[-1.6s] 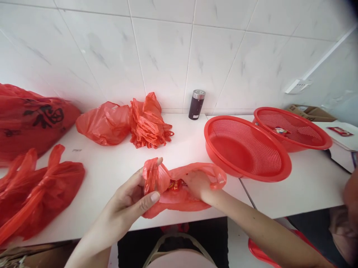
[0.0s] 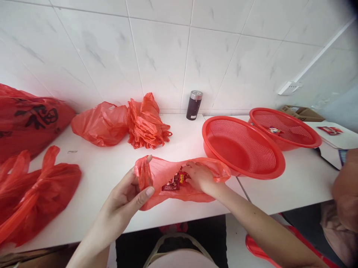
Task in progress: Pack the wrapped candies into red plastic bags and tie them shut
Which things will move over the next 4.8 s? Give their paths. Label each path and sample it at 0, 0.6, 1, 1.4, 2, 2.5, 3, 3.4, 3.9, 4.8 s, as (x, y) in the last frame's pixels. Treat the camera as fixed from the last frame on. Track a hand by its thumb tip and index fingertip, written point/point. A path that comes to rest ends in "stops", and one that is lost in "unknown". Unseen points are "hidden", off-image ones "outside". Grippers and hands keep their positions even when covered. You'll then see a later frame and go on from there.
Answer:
red plastic bag with candies: (180, 181) (179, 178) (182, 177) (221, 220) (172, 181) (145, 169) (166, 169) (162, 181) (153, 175) (155, 175)
left hand: (152, 185)/(149, 156) (152, 182)/(148, 155) (138, 180)/(138, 175) (58, 135)/(77, 124) (176, 156)/(181, 152) (160, 121)/(171, 132) (153, 145)/(164, 142) (153, 152)/(167, 144) (117, 180)/(126, 180) (142, 165)/(144, 172)
right hand: (189, 175)/(183, 170) (187, 173)/(183, 167) (234, 175)/(223, 154) (258, 130)/(254, 115) unknown

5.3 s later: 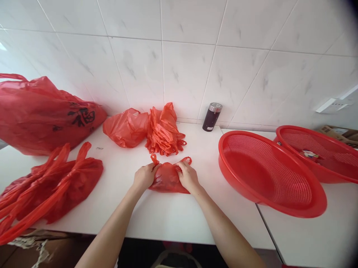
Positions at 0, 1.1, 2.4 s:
left hand: (159, 164)/(157, 171) (153, 166)/(153, 171) (138, 165)/(140, 164)
right hand: (180, 170)/(175, 167) (181, 173)/(172, 169) (189, 160)/(193, 162)

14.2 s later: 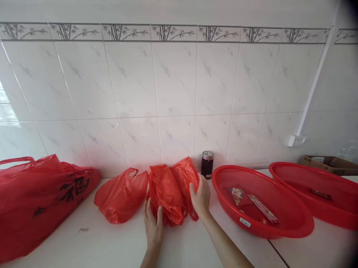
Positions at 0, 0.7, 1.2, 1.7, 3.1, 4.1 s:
stack of empty red plastic bags: (172, 191) (177, 191) stops
left hand: (158, 207)/(149, 198) (161, 210)/(159, 200) (154, 209)/(150, 200) (160, 207)/(159, 199) stops
right hand: (192, 183)/(197, 175) (198, 184)/(199, 180) (167, 206)/(168, 201) (197, 207)/(205, 197) (194, 213)/(193, 212) (193, 215)/(192, 213)

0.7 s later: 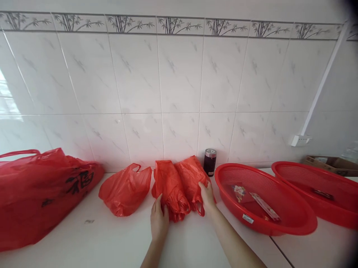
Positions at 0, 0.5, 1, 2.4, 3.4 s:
left hand: (164, 205)/(162, 194) (158, 203)/(154, 195) (164, 202)/(163, 194) stops
right hand: (201, 180)/(202, 176) (170, 201)/(171, 196) (201, 203)/(208, 193) (197, 209)/(196, 207) (196, 210)/(195, 209)

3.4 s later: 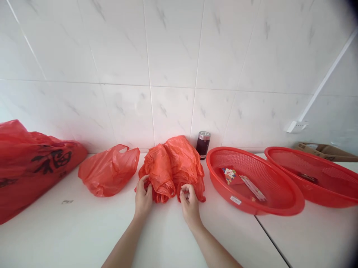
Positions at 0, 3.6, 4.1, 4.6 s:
stack of empty red plastic bags: (171, 169) (169, 156) stops
empty red plastic bag: hidden hidden (182, 153) (208, 172)
right hand: (183, 192)/(182, 190) (161, 168)/(158, 167) (196, 149)/(193, 155) (231, 168)/(225, 177)

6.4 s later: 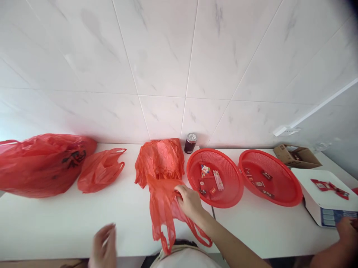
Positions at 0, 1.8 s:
right hand: (180, 196)/(173, 193) (203, 171)/(204, 163)

